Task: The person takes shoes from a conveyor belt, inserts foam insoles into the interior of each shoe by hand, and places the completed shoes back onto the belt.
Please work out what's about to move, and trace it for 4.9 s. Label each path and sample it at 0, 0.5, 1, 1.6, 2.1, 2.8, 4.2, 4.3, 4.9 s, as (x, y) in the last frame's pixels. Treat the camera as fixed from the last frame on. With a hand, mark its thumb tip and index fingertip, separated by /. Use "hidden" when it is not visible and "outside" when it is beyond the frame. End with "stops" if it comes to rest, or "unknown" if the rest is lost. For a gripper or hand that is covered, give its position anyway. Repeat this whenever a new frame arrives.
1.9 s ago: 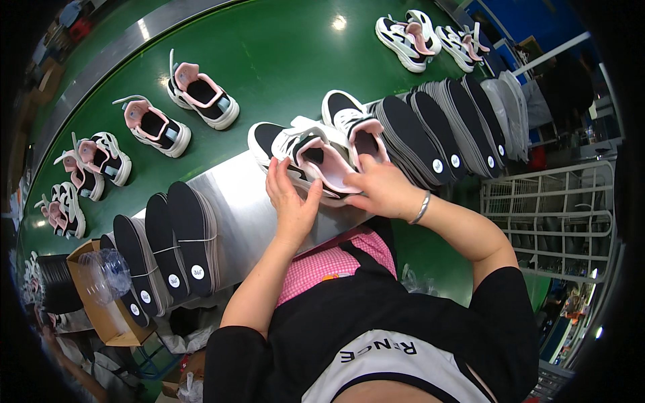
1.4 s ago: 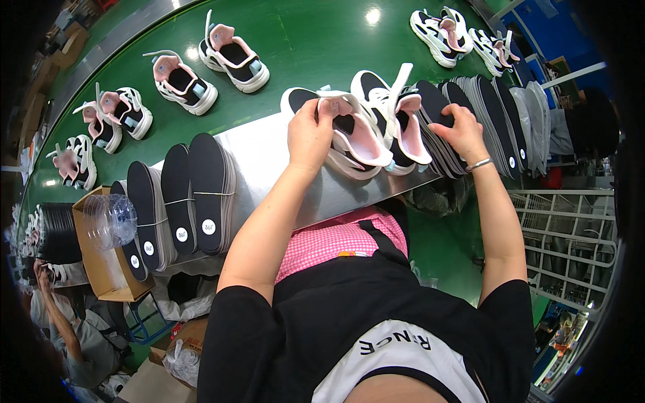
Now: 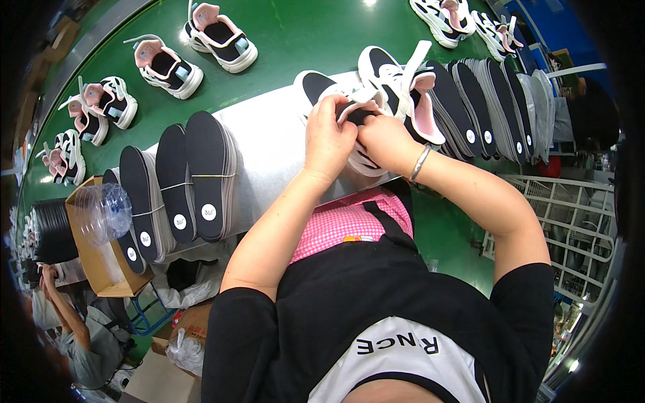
black, white and pink sneaker: (341, 119) (349, 118) (355, 118) (345, 125) (337, 115) (324, 101) stops
black, white and pink sneaker: (401, 96) (401, 96) (401, 96) (401, 96) (401, 96) (416, 117) (407, 116) (406, 115) (412, 114)
black foam insole: (358, 117) (360, 115) (366, 124) (364, 138) (339, 125) (338, 104) stops
black foam insole: (474, 105) (474, 105) (474, 105) (474, 105) (474, 105) (485, 99) (428, 119) stops
left hand: (346, 122)/(343, 101) (353, 121)/(350, 100) (354, 121)/(352, 103) (342, 142)/(337, 117) (322, 92)/(331, 89) (414, 104)/(394, 86) (405, 112)/(398, 107) (403, 108)/(396, 104) (403, 107)/(396, 100)
right hand: (363, 145)/(367, 141) (364, 141)/(348, 129) (385, 169)/(384, 159) (387, 177)/(380, 161) (380, 164)/(380, 144) (477, 109)/(485, 105) (423, 151)/(424, 148) (420, 148)/(420, 147) (419, 152)/(417, 156)

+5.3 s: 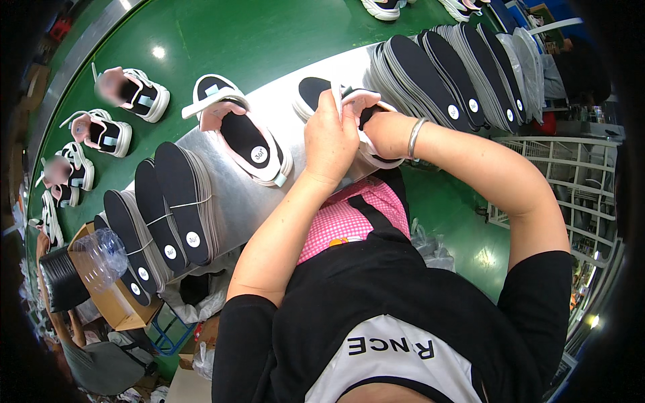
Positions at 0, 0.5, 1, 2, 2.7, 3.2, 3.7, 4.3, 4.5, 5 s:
black, white and pink sneaker: (348, 119) (351, 119) (354, 128) (358, 124) (349, 115) (349, 119) (351, 119) (374, 121) (370, 116) (377, 112)
black foam insole: (370, 116) (374, 119) (375, 141) (378, 133) hidden hidden hidden (386, 121) (385, 121) (401, 120)
left hand: (348, 105)/(340, 98) (350, 104)/(340, 96) (329, 128)/(322, 121) (358, 127)/(343, 101) (365, 133)/(355, 103) (364, 135)/(354, 106) (361, 131)/(352, 100) (367, 125)/(358, 98) (364, 123)/(364, 95) (376, 110)/(375, 94)
right hand: (373, 144)/(376, 143) (398, 155)/(402, 152) (422, 124)/(409, 108) (400, 147)/(393, 144) (373, 142)/(369, 130) (373, 145)/(374, 136) (368, 143)/(372, 138) (373, 137)/(370, 138) (384, 142)/(392, 141) (416, 143)/(422, 137)

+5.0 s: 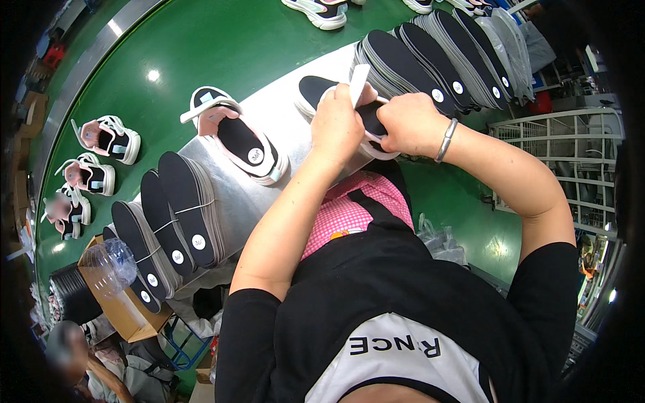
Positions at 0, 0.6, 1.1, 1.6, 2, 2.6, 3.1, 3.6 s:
black, white and pink sneaker: (351, 113) (351, 116) (350, 114) (354, 114) (351, 132) (344, 114) (345, 119) (357, 122)
black foam insole: (372, 118) (373, 115) (373, 113) (376, 121) (367, 145) hidden hidden hidden
left hand: (349, 111)/(347, 95) (354, 97)/(352, 93) (354, 100)/(351, 92) (353, 105)/(352, 93) (332, 133)/(331, 123) (363, 127)/(357, 98) (353, 136)/(347, 107) (349, 127)/(344, 101)
right hand: (393, 139)/(399, 132) (377, 140)/(381, 139) (373, 132)/(375, 131) (397, 157)/(397, 152) (425, 109)/(412, 98) (373, 144)/(376, 140) (371, 144)/(374, 140) (358, 140)/(356, 145)

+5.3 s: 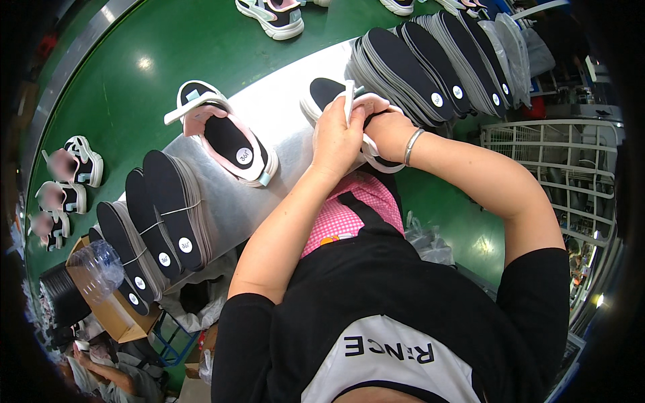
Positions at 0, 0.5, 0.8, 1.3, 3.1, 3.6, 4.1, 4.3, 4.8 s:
black, white and pink sneaker: (353, 119) (352, 124) (358, 121) (358, 129) (157, 62) stops
black, white and pink sneaker: (270, 17) (270, 17) (270, 17) (270, 17) (270, 17) (232, 7) outside outside (304, 89)
black, white and pink sneaker: hidden hidden hidden hidden outside outside outside outside (362, 65)
black foam insole: (373, 123) (376, 136) (378, 133) (376, 147) (156, 57) stops
left hand: (360, 107)/(354, 102) (356, 118)/(351, 107) (362, 114)/(363, 109) (353, 130)/(357, 122) outside (303, 7)/(285, 3) (289, 13)/outside (275, 31)/(262, 9) (337, 119)/(324, 100)
right hand: (370, 141)/(375, 138) (401, 155)/(395, 143) (402, 168)/(396, 162) (408, 139)/(397, 127) unknown

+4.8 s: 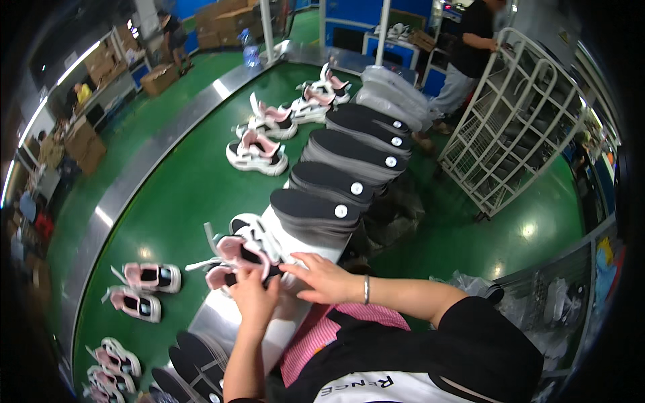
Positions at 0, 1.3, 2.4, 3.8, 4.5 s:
black, white and pink sneaker: (234, 281) (270, 282) (276, 275) (279, 285) (280, 269)
black, white and pink sneaker: (257, 247) (267, 260) stops
black foam insole: (312, 207) (285, 289) (280, 273) (291, 292) (287, 273)
left hand: (277, 280)/(263, 272) (263, 282)/(252, 271) (279, 281)/(267, 270) (280, 299)/(275, 288) (281, 275)/(271, 264)
right hand: (304, 293)/(285, 269) (324, 280)/(326, 276) (300, 284)/(301, 280) (292, 267)/(285, 267) (326, 286)/(323, 282)

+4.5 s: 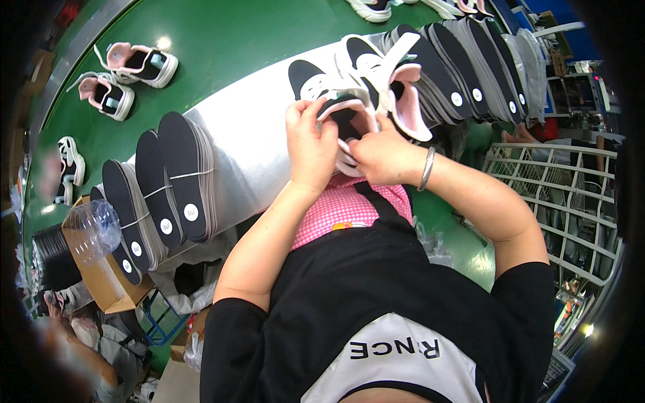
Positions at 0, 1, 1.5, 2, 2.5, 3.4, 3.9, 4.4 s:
black, white and pink sneaker: (331, 113) (276, 97) stops
black, white and pink sneaker: (386, 86) (390, 94) (393, 95) (388, 96) (388, 93) (391, 92) (392, 94) (395, 102)
black foam insole: (346, 125) (284, 102) stops
black foam insole: (458, 65) (454, 58) (477, 70) (403, 98) (408, 104) (403, 93) (407, 104) (405, 121)
left hand: (327, 121)/(323, 100) (387, 79)/(371, 70) (385, 69)/(371, 70) (391, 82)/(379, 80) (388, 81)/(378, 80) (390, 81)/(383, 80) (392, 83)/(385, 83) (367, 108)/(363, 101)
right hand: (366, 168)/(364, 160) (455, 76)/(465, 70) (476, 69)/(480, 77) (406, 123)/(414, 123) (422, 129)/(426, 129) (404, 121)/(402, 120) (423, 140)/(423, 136) (444, 110)/(434, 101)

